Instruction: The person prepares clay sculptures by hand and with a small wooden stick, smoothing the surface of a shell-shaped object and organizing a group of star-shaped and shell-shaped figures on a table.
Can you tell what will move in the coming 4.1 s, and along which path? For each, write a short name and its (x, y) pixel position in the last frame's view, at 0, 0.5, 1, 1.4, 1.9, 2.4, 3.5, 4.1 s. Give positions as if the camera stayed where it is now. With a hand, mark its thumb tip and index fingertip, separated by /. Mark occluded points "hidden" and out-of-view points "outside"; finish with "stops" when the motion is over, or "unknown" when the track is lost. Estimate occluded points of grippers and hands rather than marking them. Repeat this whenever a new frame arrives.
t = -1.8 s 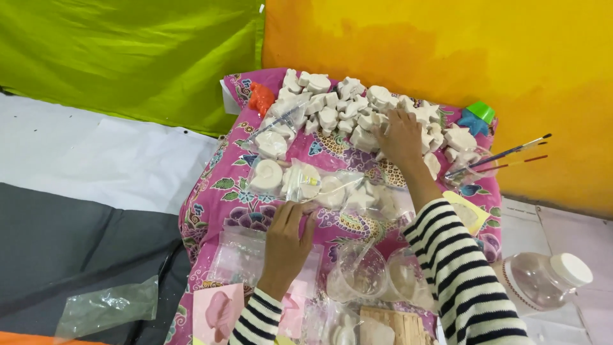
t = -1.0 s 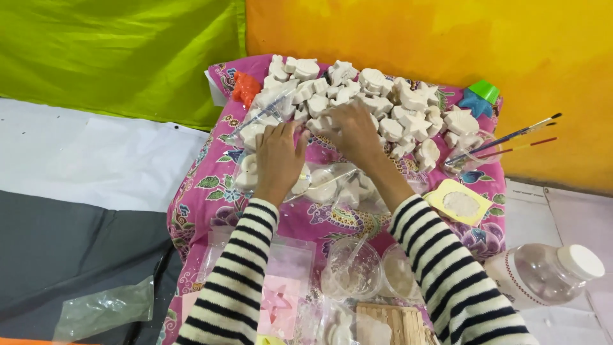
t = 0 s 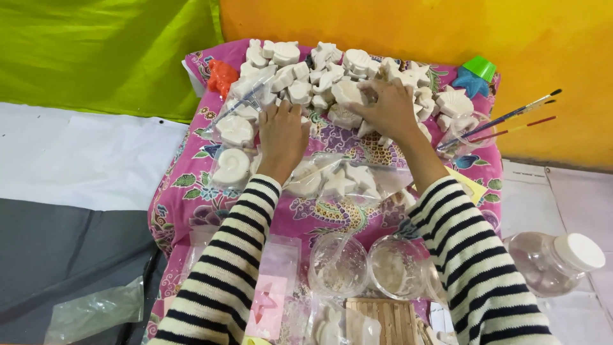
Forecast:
white shell-shaped plaster figure: (348, 93) (372, 82) (370, 87) (344, 103) (337, 106) (375, 310) (379, 344) outside
left hand: (307, 123)/(299, 114) (334, 126)/(333, 105) (327, 118)/(333, 110) (302, 92)/(302, 97) (343, 114)/(326, 103) (367, 307)/(360, 295) outside/(373, 322) outside/(387, 332)
right hand: (348, 109)/(361, 92) (367, 97)/(386, 78) (366, 102)/(383, 79) (342, 120)/(350, 91) (338, 125)/(345, 95) outside/(376, 283) outside outside

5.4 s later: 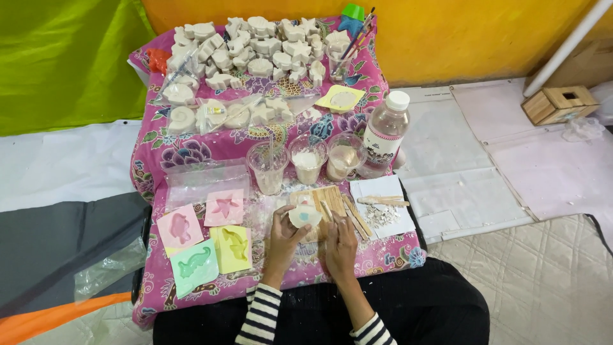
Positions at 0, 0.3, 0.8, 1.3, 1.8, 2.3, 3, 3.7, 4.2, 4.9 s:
small flat wooden stick: (328, 212) (320, 213) (308, 217) (314, 216) (308, 220) (310, 217) (312, 216) (312, 218) (305, 221) (305, 220)
left hand: (309, 226)/(293, 208) (307, 224)/(293, 208) (301, 221)/(292, 207) (300, 219)/(291, 207) (299, 219)/(290, 207) (296, 217)/(288, 207) (295, 219)/(287, 210) stops
right hand: (331, 223)/(328, 213) (326, 224)/(324, 214) (314, 227)/(314, 231) (321, 226)/(320, 232) (312, 230)/(315, 236) (316, 229)/(315, 230) (317, 228)/(318, 229) (318, 228)/(320, 235) (309, 229)/(310, 232) (310, 227)/(312, 234)

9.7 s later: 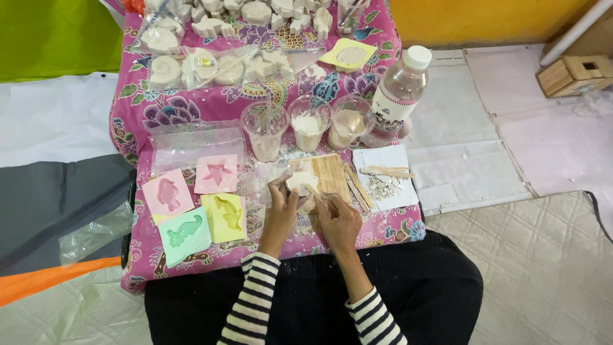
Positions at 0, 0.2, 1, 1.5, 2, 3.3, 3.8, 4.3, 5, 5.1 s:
small flat wooden stick: (314, 193) (312, 193) (320, 184) (321, 183) (319, 183) (321, 179) (320, 179) (320, 181) (329, 177) (330, 178)
right hand: (319, 202)/(324, 208) (316, 202)/(322, 209) (321, 195)/(326, 202) (321, 194)/(326, 202) (320, 194)/(322, 199) (318, 191)/(320, 198) (320, 192)/(320, 189) (319, 191)/(320, 195) (326, 192)/(329, 185) (327, 192)/(330, 185)

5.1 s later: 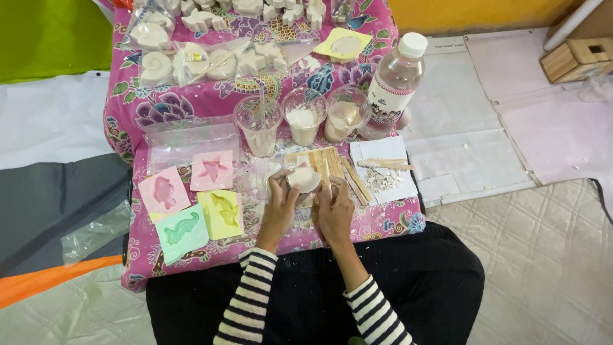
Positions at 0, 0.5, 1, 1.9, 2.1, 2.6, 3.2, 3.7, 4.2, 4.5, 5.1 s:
small flat wooden stick: (327, 172) (326, 171) (306, 180) (327, 172) (320, 182) (336, 175) (315, 176) (316, 175) (315, 176) (309, 180) (323, 176)
left hand: (296, 187)/(289, 176) (315, 194)/(307, 186) (308, 195)/(305, 188) (303, 186)/(300, 180) (298, 188)/(296, 181) (314, 192)/(302, 183) (311, 193)/(303, 181) (313, 194)/(303, 182) stops
right hand: (324, 186)/(327, 178) (327, 187)/(329, 178) (312, 190)/(311, 188) (325, 185)/(328, 178) (311, 190)/(323, 180) (331, 186)/(334, 179) (319, 185)/(319, 189) (320, 184)/(321, 188) (320, 186)/(321, 190) (314, 189)/(315, 191) (324, 186)/(322, 184)

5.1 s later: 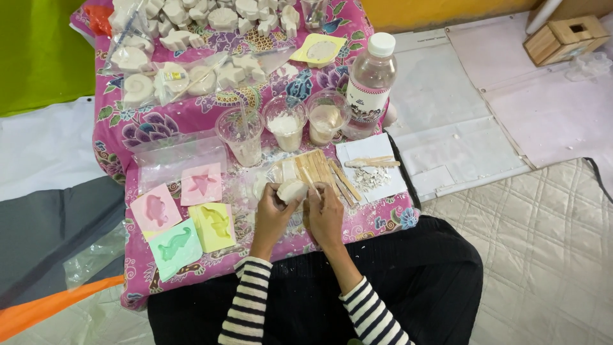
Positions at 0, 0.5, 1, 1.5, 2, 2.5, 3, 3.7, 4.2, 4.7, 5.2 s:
small flat wooden stick: (310, 180) (310, 180) (291, 188) (289, 188) (299, 181) (312, 179) (323, 181) (317, 194) (301, 188) (299, 191) (311, 182)
left hand: (300, 198)/(288, 192) (302, 199)/(287, 189) (296, 198)/(286, 189) (295, 197)/(286, 189) (298, 196)/(287, 190) (298, 196)/(288, 189) (299, 195)/(289, 181) (296, 193)/(280, 179) (297, 192)/(287, 177) stops
right hand: (311, 190)/(310, 188) (310, 191)/(311, 187) (296, 197)/(299, 195) (295, 198)/(299, 198) (303, 193)/(306, 192) (312, 191)/(315, 189) (321, 190)/(324, 190) (314, 195)/(319, 195) (304, 197)/(306, 189) (299, 198)/(305, 196) (312, 187)/(317, 184)

